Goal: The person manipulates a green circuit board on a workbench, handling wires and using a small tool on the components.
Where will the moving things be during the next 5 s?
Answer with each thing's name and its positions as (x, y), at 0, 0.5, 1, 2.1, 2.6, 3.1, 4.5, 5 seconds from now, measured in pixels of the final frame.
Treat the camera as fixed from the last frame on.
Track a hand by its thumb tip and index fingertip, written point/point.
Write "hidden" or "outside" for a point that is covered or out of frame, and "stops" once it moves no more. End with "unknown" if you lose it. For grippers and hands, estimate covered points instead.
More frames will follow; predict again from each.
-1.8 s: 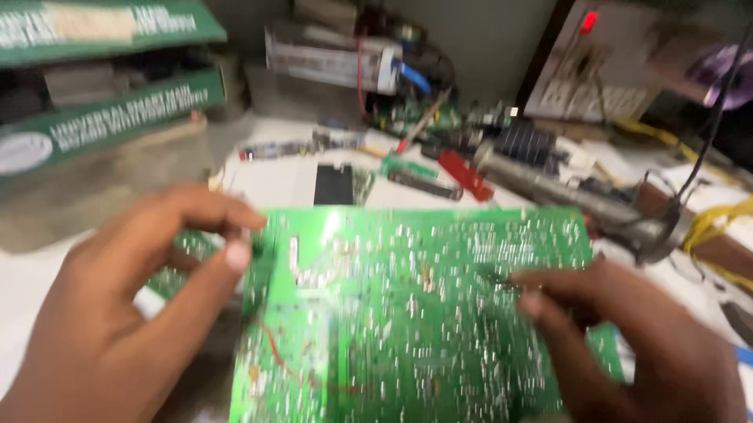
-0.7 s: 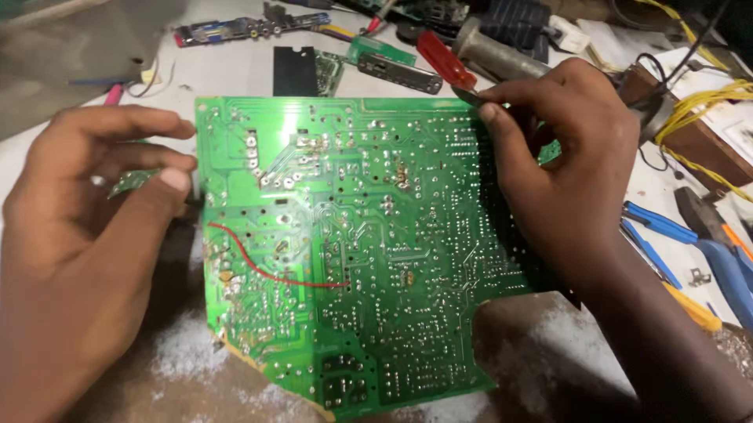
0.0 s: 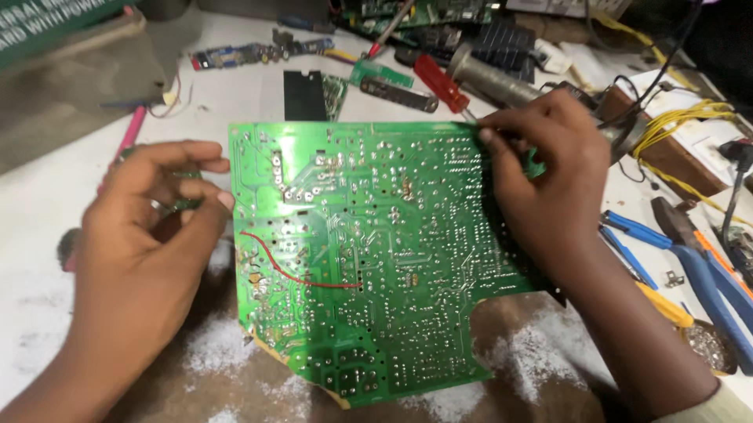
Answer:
small scraping blade tool: (473, 121) (484, 125) (451, 131) (447, 126) (445, 122) (450, 121) (452, 117) (440, 127)
left hand: (220, 206)/(213, 153) (226, 206)/(224, 152) (240, 219)/(228, 153) (247, 245)/(223, 159) (248, 250)/(230, 163) (254, 251)/(234, 161) (256, 252)/(244, 179) (258, 253)/(241, 173)
right hand: (490, 133)/(491, 123) (499, 145)/(493, 129) (473, 141)/(475, 133) (460, 133)/(463, 130) (458, 133)/(459, 125) (463, 123)/(459, 124) stops

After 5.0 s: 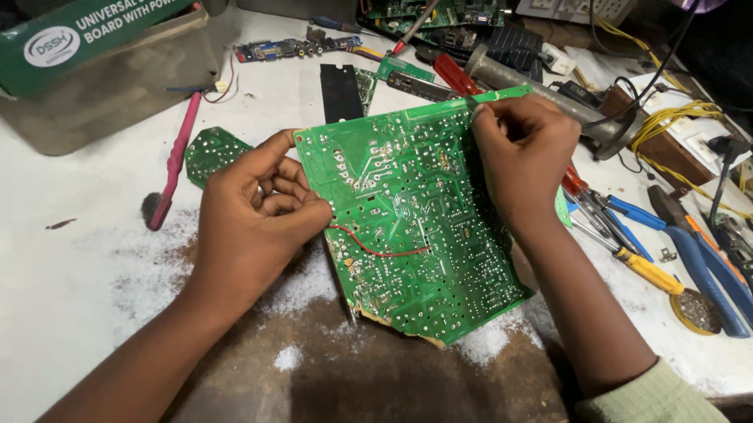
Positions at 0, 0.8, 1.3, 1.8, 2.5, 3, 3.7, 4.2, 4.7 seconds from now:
small scraping blade tool: (473, 106) (475, 107) (482, 104) (476, 103) (483, 99) (456, 102) (487, 97) (466, 104) (494, 104)
left hand: (328, 203)/(313, 137) (330, 207)/(323, 149) (330, 206)/(319, 151) (329, 206)/(319, 157) (330, 203)/(320, 148) (331, 200)/(316, 143) (327, 202)/(311, 136) (325, 198)/(308, 139) (315, 191)/(303, 127)

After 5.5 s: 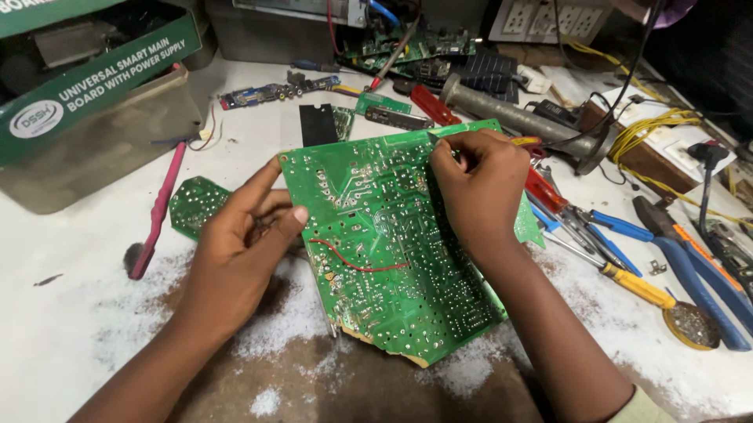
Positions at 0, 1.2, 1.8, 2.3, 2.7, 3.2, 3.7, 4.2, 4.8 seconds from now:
small scraping blade tool: (435, 140) (458, 145) (446, 145) (436, 146) (451, 137) (459, 138) (444, 130) (445, 145) (445, 141)
left hand: (296, 216)/(282, 158) (293, 229)/(276, 170) (289, 202)/(274, 155) (294, 234)/(278, 172) (302, 230)/(287, 170) (290, 240)/(283, 177) (299, 238)/(285, 180) (298, 240)/(296, 179) (305, 238)/(300, 176)
right hand: (447, 145)/(448, 147) (459, 149)/(462, 146) (476, 110)/(478, 117) (454, 150)/(456, 148) (462, 142)/(465, 140) (473, 146)/(474, 144) (450, 147)/(455, 145) (459, 152)/(462, 150) (453, 146)/(454, 149)

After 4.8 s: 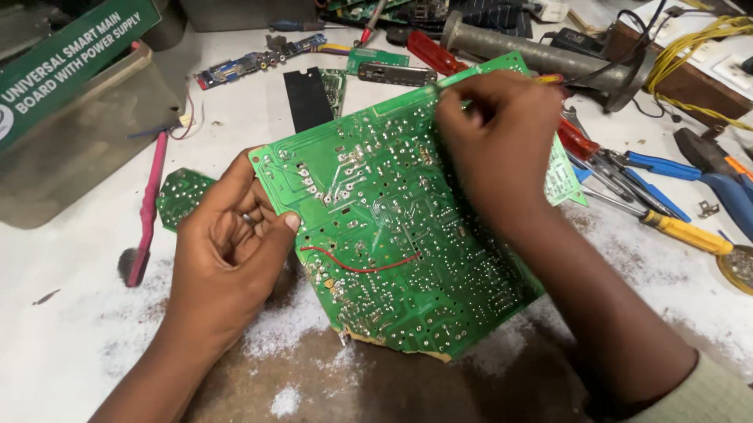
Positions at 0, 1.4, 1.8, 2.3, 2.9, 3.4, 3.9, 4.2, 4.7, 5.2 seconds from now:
large green circuit board: (406, 214) (404, 216) (406, 226) stops
small scraping blade tool: (440, 90) (459, 80) (461, 92) (457, 96) (464, 93) (463, 95) (459, 97) (468, 89) (458, 110) (464, 92)
left hand: (294, 217)/(280, 149) (295, 218)/(287, 159) (299, 220)/(292, 161) (299, 222)/(290, 162) (299, 224)/(291, 164) (300, 224)/(290, 162) (301, 226)/(290, 161) (301, 223)/(289, 165) (301, 221)/(286, 156) (299, 226)/(285, 158)
right hand: (450, 96)/(451, 99) (470, 82)/(464, 83) (475, 92)/(476, 90) (463, 98)/(463, 98) (477, 98)/(477, 97) (479, 102)/(475, 99) (477, 109)/(478, 107) (474, 102)/(473, 97) (481, 101)/(483, 109) (474, 107)/(474, 110)

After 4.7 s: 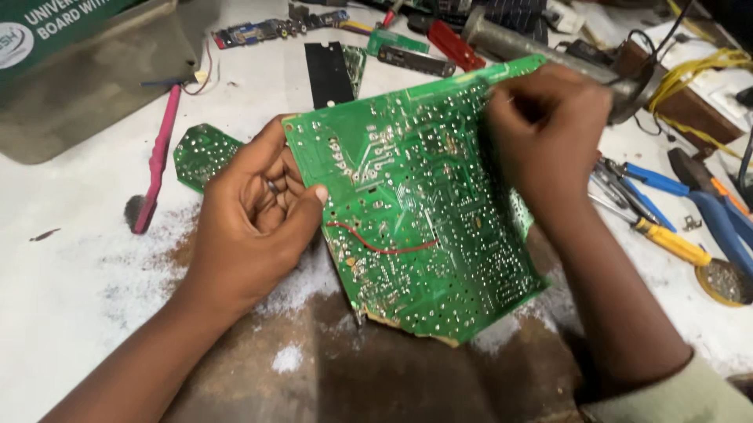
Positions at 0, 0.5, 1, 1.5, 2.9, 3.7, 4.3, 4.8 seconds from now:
large green circuit board: (426, 204) (426, 202) (428, 199) (428, 201) (396, 190) (426, 192) (430, 194) (435, 207)
small scraping blade tool: (491, 89) (501, 70) (501, 65) (497, 72) (475, 69) (501, 69) (487, 71) (500, 74)
left hand: (323, 187)/(312, 116) (321, 192)/(311, 118) (322, 187)/(316, 120) (321, 187)/(315, 120) (288, 190)/(292, 128) (321, 179)/(320, 114) (317, 177)/(324, 122) (319, 173)/(320, 106)
right hand: (517, 81)/(516, 91) (509, 87)/(509, 90) (515, 75)/(512, 75) (504, 77)/(506, 74) (489, 79)/(493, 81) (518, 74)/(518, 73) (506, 76)/(508, 76) (505, 82)/(509, 82)

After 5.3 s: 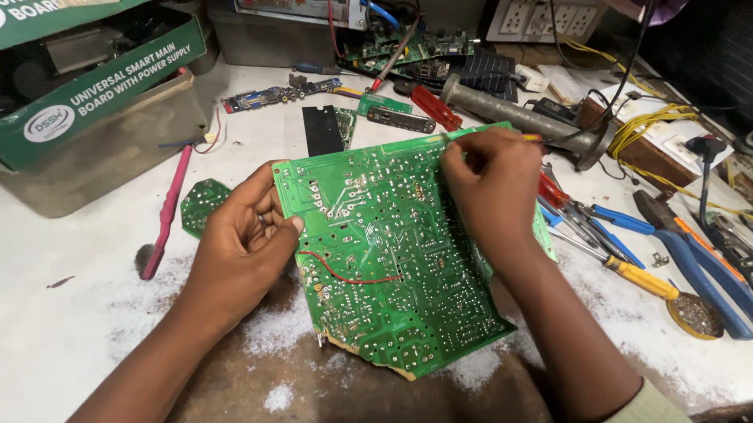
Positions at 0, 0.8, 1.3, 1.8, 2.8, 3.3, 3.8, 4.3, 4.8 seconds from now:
small scraping blade tool: (447, 141) (469, 133) (441, 137) (453, 136) (452, 137) (455, 136) (426, 140) (459, 131) (436, 144)

